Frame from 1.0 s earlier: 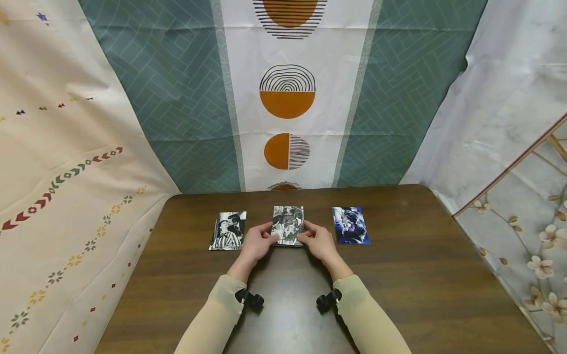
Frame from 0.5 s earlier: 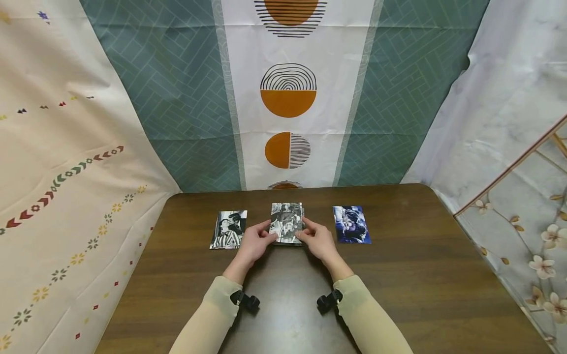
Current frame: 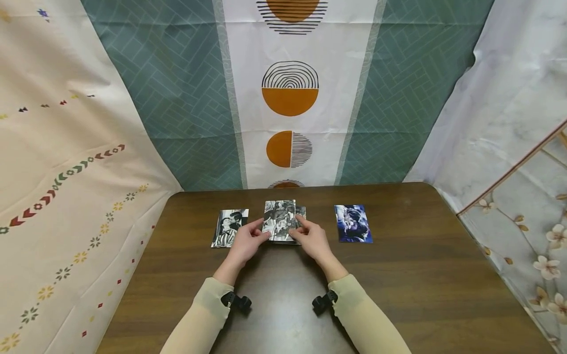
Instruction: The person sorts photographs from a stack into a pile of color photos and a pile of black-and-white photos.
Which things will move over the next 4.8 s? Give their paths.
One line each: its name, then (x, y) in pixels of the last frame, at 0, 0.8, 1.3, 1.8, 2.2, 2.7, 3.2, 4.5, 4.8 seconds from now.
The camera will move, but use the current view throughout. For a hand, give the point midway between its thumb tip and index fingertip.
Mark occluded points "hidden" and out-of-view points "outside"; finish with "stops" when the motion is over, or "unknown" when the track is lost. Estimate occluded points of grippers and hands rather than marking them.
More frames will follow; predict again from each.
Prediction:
high-contrast black-and-white photo of a busy scene: (279, 220) (254, 223) (237, 228) (229, 230) stops
left hand: (264, 227) (239, 230) (224, 234) (213, 236) stops
right hand: (289, 223) (264, 226) (249, 231) (238, 236) stops

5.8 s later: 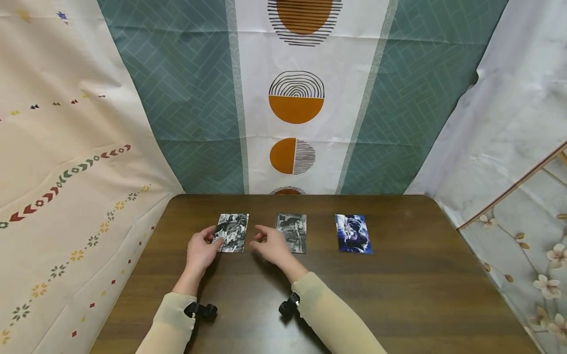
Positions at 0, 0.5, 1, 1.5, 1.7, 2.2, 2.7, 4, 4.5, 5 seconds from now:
muted gray black-and-white photo: (291, 232) (291, 232) (291, 232) (292, 231) (292, 231) (291, 232) (292, 231) (269, 223) (254, 227) (242, 231)
left hand: (216, 233) (243, 229) (271, 231) (273, 235) (275, 235) (275, 237) (276, 237) (252, 230) (238, 233) (226, 239)
right hand: (250, 235) (271, 230) (293, 230) (301, 234) (301, 236) (300, 238) (300, 237) (278, 232) (262, 238) (251, 241)

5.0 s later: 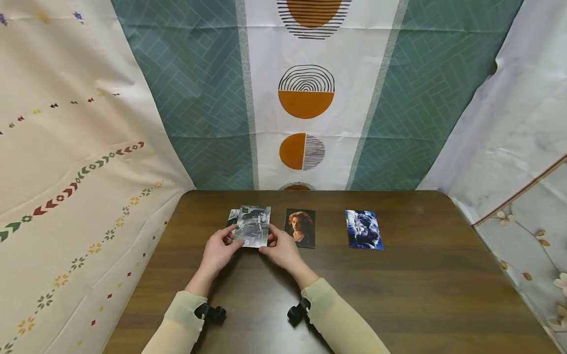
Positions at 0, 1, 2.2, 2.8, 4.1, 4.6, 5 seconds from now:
muted gray black-and-white photo: (252, 226) (237, 227) stops
left hand: (237, 234) (223, 233) (226, 235) (226, 232) (288, 229) stops
right hand: (261, 237) (245, 234) (248, 237) (258, 236) (320, 233) (317, 234) (313, 233)

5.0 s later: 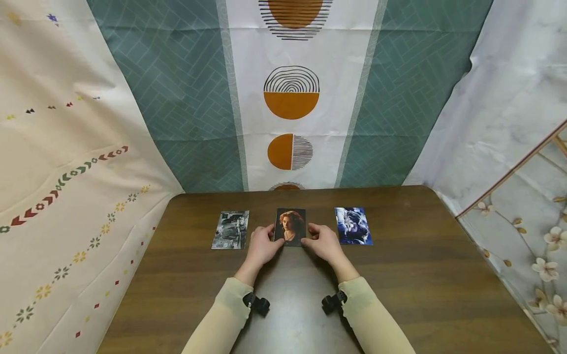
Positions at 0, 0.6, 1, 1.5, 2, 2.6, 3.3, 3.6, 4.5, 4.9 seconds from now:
color portrait photo of a red-haired woman: (290, 227) (290, 227) (289, 227) (290, 226) (291, 225) (290, 223) (296, 220) (308, 220) (338, 221) (347, 223)
left hand: (276, 233) (276, 235) (276, 235) (276, 233) (276, 233) (275, 230) (281, 230) (293, 230) (323, 231) (332, 231)
right hand: (303, 232) (299, 233) (300, 233) (300, 232) (300, 231) (299, 229) (307, 226) (319, 226) (350, 228) (359, 229)

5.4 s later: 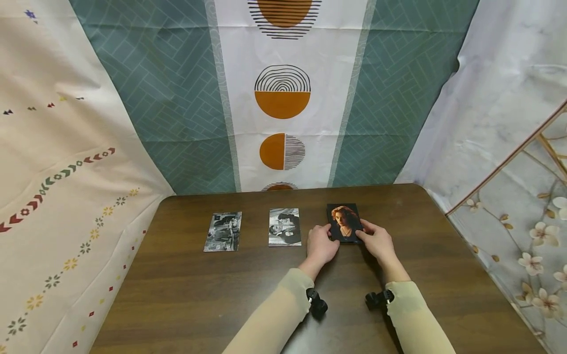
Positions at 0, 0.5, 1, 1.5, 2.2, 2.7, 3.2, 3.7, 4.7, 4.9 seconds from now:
left hand: (332, 233) (333, 235) (333, 236) (333, 236) (333, 236) (330, 235) (314, 233) (277, 231) (266, 234) (266, 234)
right hand: (357, 226) (358, 227) (358, 228) (357, 228) (363, 227) (362, 225) (348, 223) (314, 224) (295, 232) (296, 233)

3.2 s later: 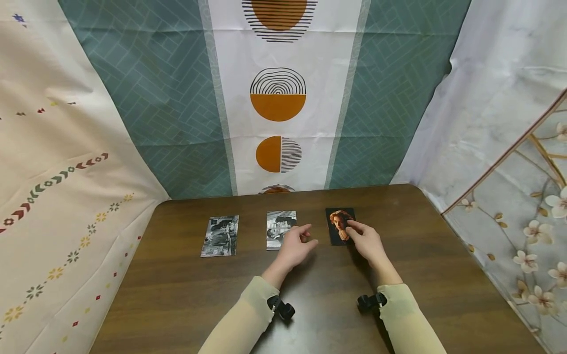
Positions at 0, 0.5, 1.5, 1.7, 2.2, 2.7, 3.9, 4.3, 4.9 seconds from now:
left hand: (312, 235) (275, 234) (263, 237) (264, 237) (267, 238) (267, 238) (267, 237) (266, 235) (256, 236)
right hand: (345, 225) (311, 227) (293, 235) (293, 235) (292, 235) (293, 233) (294, 231) (292, 233) (284, 233)

